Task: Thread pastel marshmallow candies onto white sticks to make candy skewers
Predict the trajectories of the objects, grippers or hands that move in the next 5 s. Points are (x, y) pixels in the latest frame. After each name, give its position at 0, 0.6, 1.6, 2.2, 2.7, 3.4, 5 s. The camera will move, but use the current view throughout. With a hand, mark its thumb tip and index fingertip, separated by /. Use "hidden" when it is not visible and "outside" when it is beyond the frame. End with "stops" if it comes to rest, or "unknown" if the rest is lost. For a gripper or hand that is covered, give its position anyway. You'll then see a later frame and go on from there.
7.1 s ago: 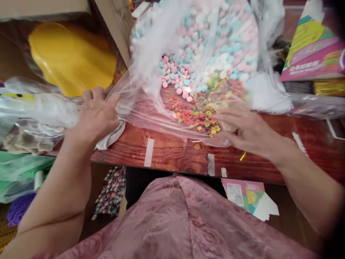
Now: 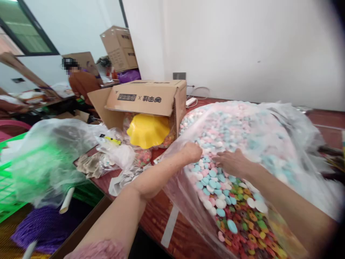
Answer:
yellow scalloped plastic bowl: (148, 130) (148, 130) (138, 130) (208, 116) (234, 137) (228, 135) (228, 135)
large clear bag of pastel candies: (248, 169) (237, 179) (248, 186) stops
left hand: (199, 154)/(200, 154) (147, 147)/(151, 147) (125, 146)/(131, 139) (201, 158)/(202, 155) (230, 171)/(228, 159) (200, 196)/(195, 182) (199, 197)/(201, 199)
right hand: (219, 162)/(215, 163) (236, 170)/(226, 164) (204, 165)/(201, 165) (322, 253)/(291, 218) unknown

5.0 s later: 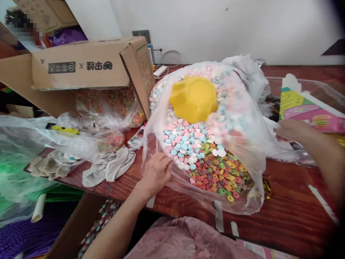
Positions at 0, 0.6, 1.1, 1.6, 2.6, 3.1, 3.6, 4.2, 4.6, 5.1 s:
bunch of white sticks: hidden (289, 111) (323, 155) outside outside (231, 211) (225, 204) (227, 213) (230, 209) (214, 204)
blue marshmallow: hidden (167, 161) (167, 161) (170, 162) (184, 182) (190, 174) (188, 176) (192, 177) (207, 190) (195, 190)
left hand: (170, 162)/(173, 163) (179, 176)/(180, 179) (166, 172)/(169, 174) (172, 166)/(172, 162) (193, 190)/(188, 180) (193, 184)/(190, 175) (190, 184)/(188, 173) (192, 187)/(197, 181) (196, 199)/(207, 190) (166, 161)/(165, 163)

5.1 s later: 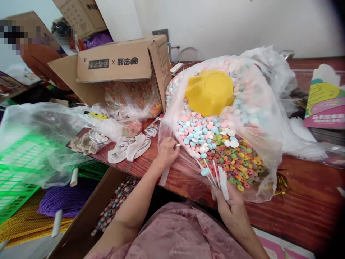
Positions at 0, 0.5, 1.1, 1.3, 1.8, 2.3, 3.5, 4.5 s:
bunch of white sticks: (222, 183) (219, 183) (220, 186) (236, 191) (249, 200) (286, 222) (242, 190) hidden
blue marshmallow: (205, 172) (202, 172) (206, 174) (212, 174) (227, 181) (260, 198) (228, 178) hidden
white marshmallow: (177, 145) (192, 159) (202, 163) (209, 164) (231, 169) (262, 191) (226, 174) hidden
left hand: (179, 146)/(178, 148) (196, 163)/(194, 157) (200, 166)/(206, 163) (207, 168)/(213, 165) (232, 178)/(235, 177) (259, 202)/(271, 198) (227, 164)/(223, 162) (209, 185)/(210, 182)
right hand: (214, 188)/(211, 187) (212, 189)/(207, 182) (216, 193)/(211, 189) (219, 191)/(218, 203) (233, 201)/(229, 205) (257, 211)/(254, 222) (236, 196)/(231, 194) unknown

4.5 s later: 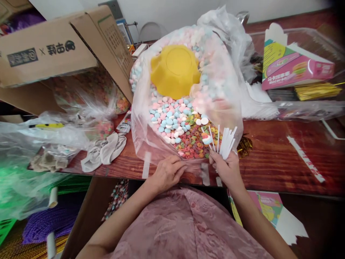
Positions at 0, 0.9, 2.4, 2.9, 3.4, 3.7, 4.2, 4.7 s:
bunch of white sticks: hidden (215, 162) (233, 162) (233, 167) (222, 160) (212, 156) (211, 157) (212, 159)
blue marshmallow: hidden (199, 158) (210, 154) (211, 157) (205, 153) (198, 152) (196, 153) (197, 157)
white marshmallow: hidden (197, 155) (209, 151) (210, 154) (204, 150) (197, 150) (195, 150) (197, 154)
orange ring candy: hidden (189, 146) (207, 146) (209, 150) (202, 147) (194, 146) (192, 148) (197, 152)
small ring candy: hidden hidden hidden hidden (192, 138) (185, 136) (185, 141) (193, 151)
left hand: (185, 166)/(187, 163) (190, 145)/(185, 144) (190, 157)/(194, 152) (192, 138)/(195, 140) (194, 137)/(191, 139) (187, 138)/(186, 134) (185, 141)/(186, 139) (198, 152)/(196, 150)

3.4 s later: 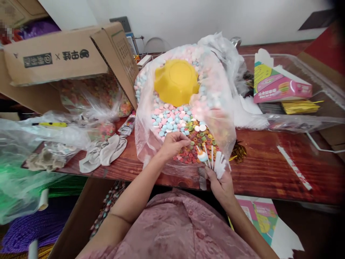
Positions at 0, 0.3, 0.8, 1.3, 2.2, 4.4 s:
bunch of white sticks: (219, 165) (209, 160) (209, 161) (209, 163) (230, 184) hidden
blue marshmallow: (203, 158) (196, 157) (195, 158) (196, 161) (206, 169) hidden
white marshmallow: (202, 155) (195, 155) (194, 155) (195, 158) (205, 166) hidden
orange ring candy: (201, 153) (193, 151) (191, 153) (195, 157) (203, 163) hidden
small ring candy: (191, 142) (185, 140) (185, 145) (192, 155) (202, 162) hidden
left hand: (193, 142)/(190, 144) (187, 143)/(186, 139) (185, 145)/(186, 143) (197, 156)/(195, 154) (171, 122)/(174, 125) (173, 155)/(174, 150)
right hand: (206, 168)/(205, 171) (201, 166)/(202, 173) (200, 168)/(203, 176) (200, 168)/(201, 177) (208, 173)/(206, 172) unknown

